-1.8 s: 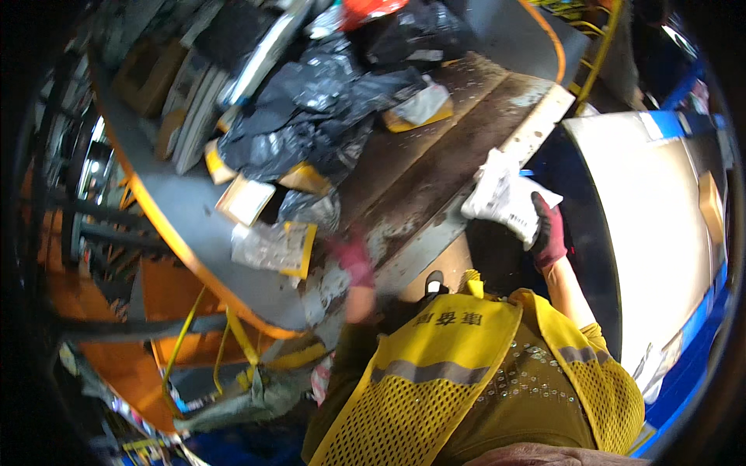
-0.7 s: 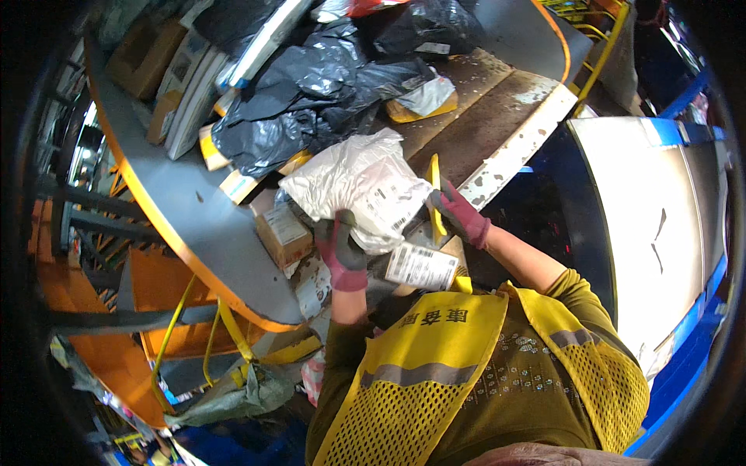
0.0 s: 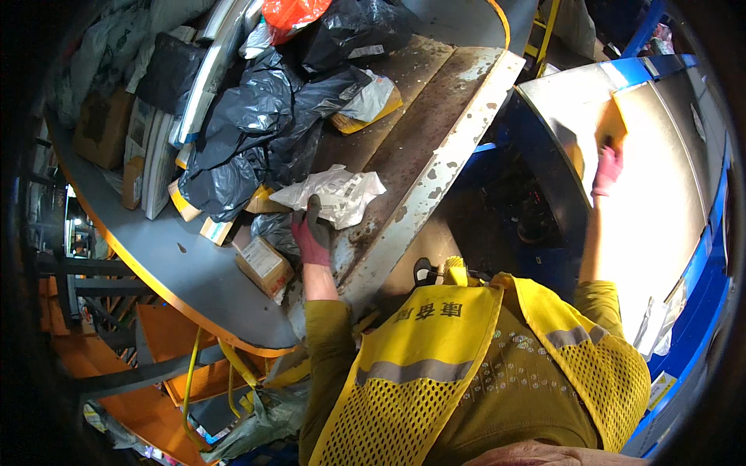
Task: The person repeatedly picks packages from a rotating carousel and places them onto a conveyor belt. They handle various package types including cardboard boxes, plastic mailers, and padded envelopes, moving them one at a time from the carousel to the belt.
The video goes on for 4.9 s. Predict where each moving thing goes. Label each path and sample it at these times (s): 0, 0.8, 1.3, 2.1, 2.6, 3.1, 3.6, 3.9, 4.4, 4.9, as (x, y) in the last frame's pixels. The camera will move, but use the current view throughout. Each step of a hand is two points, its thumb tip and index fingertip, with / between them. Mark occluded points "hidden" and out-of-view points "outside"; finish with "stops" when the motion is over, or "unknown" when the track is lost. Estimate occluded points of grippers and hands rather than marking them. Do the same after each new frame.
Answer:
large white plastic mailer: (332, 195) (409, 196) (596, 139) (668, 161) (668, 161) hidden hidden hidden hidden hidden
brown cardboard box: (263, 266) (263, 266) (267, 264) (427, 211) (606, 149) hidden hidden hidden hidden hidden
small box with white label: (449, 260) (449, 260) (449, 260) (449, 260) (449, 260) (449, 260) (449, 260) (459, 259) (578, 216) hidden
silver-gray plastic mailer: (274, 231) (274, 231) (274, 231) (274, 231) (274, 231) (274, 231) (274, 231) (274, 231) (274, 231) (289, 237)
left hand: (312, 198)/(312, 194) (369, 204)/(358, 191) (249, 249)/(240, 257) (415, 232)/(382, 207) (470, 275)/(471, 258) (472, 309)/(471, 304) (443, 280)/(444, 257) (457, 276)/(447, 260) (501, 287)/(492, 254) (305, 242)/(286, 250)
right hand: (603, 145)/(604, 139) (471, 212)/(454, 202) (614, 191)/(623, 180) (448, 244)/(455, 193) (636, 177)/(638, 171) (611, 216)/(624, 197) (473, 329)/(478, 315) (477, 312)/(485, 299) (582, 234)/(606, 219) (643, 189)/(656, 188)

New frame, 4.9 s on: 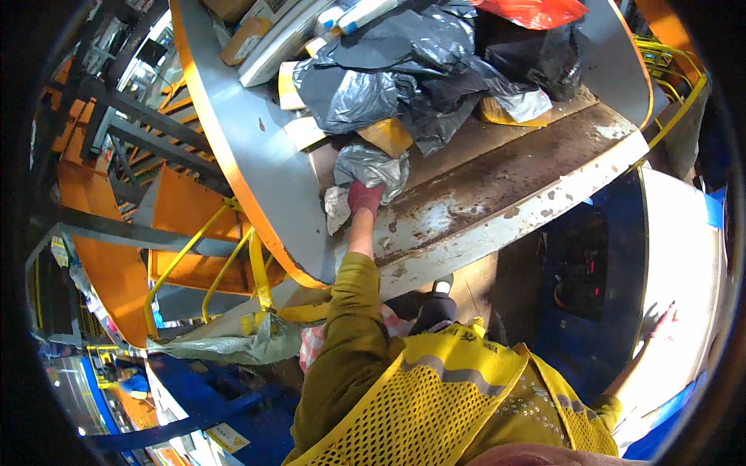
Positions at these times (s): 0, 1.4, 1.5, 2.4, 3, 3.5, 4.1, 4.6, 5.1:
brown cardboard box: hidden hidden hidden hidden hidden hidden (693, 271) (694, 157) hidden
small box with white label: hidden (713, 301) (713, 301) (712, 300) (719, 189) hidden hidden hidden hidden
silver-gray plastic mailer: (371, 170) (638, 218) (650, 194) (712, 225) (712, 225) (712, 225) (712, 225) (712, 225) (670, 177)
left hand: (382, 183)/(357, 182) (596, 180)/(601, 175) (611, 158)/(614, 154) (687, 300)/(701, 271) (686, 178)/(702, 163) (697, 255)/(716, 230) (687, 292)/(703, 271) (695, 170)/(705, 144) (623, 193)/(628, 155)
right hand: (673, 309)/(681, 315) (649, 268)/(646, 256) (673, 295)/(673, 280) unknown

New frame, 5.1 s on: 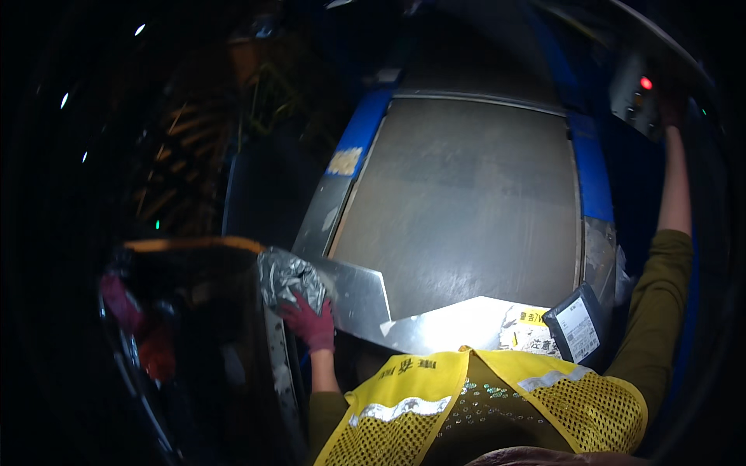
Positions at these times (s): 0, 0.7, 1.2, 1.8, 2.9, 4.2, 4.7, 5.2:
silver-gray plastic mailer: (291, 282) (343, 55) outside (359, 38) (472, 240) (463, 229) (515, 138) hidden
flat dark parcel with white label: (576, 327) (576, 327) (576, 327) (576, 327) (576, 327) (526, 347) (520, 350) (514, 215)
left hand: (328, 302)/(291, 288) (352, 118)/(350, 112) (465, 79)/(468, 65) (383, 105)/(378, 99) (546, 330)/(558, 286) (421, 243)/(422, 240) (449, 329)/(427, 314) (217, 361)/(195, 357)
right hand: (652, 74)/(670, 69) (662, 86)/(681, 85) (648, 182)/(673, 164) (658, 246)/(672, 233) (574, 345)/(605, 319) (550, 336)/(553, 330) (556, 316)/(554, 312) (541, 199)/(542, 192)

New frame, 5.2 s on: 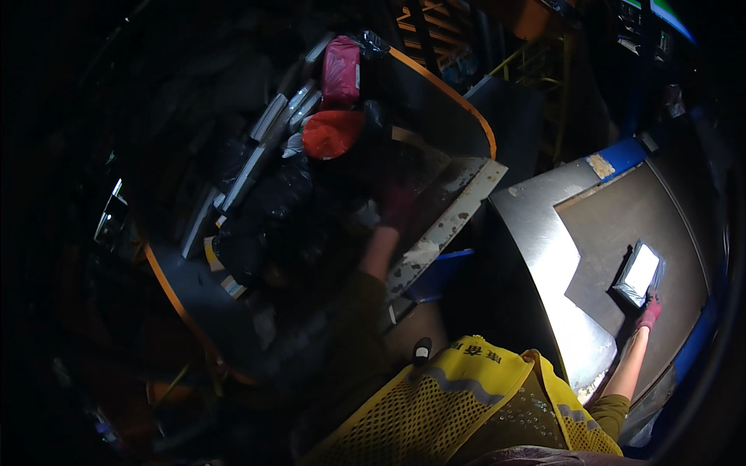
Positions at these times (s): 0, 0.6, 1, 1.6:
flat dark parcel with white label: (640, 275) (627, 227) hidden hidden
red plastic mailer: (332, 133) (351, 155) (415, 201) (561, 103)
pink wrapped parcel: (340, 72) (340, 72) (340, 72) (457, 164)
left hand: (413, 175)/(391, 157) (334, 175)/(328, 162) (438, 252)/(423, 218) (450, 192)/(426, 156)
right hand: (653, 287)/(655, 286) (446, 226)/(453, 208) (478, 221)/(462, 211) (590, 143)/(587, 127)

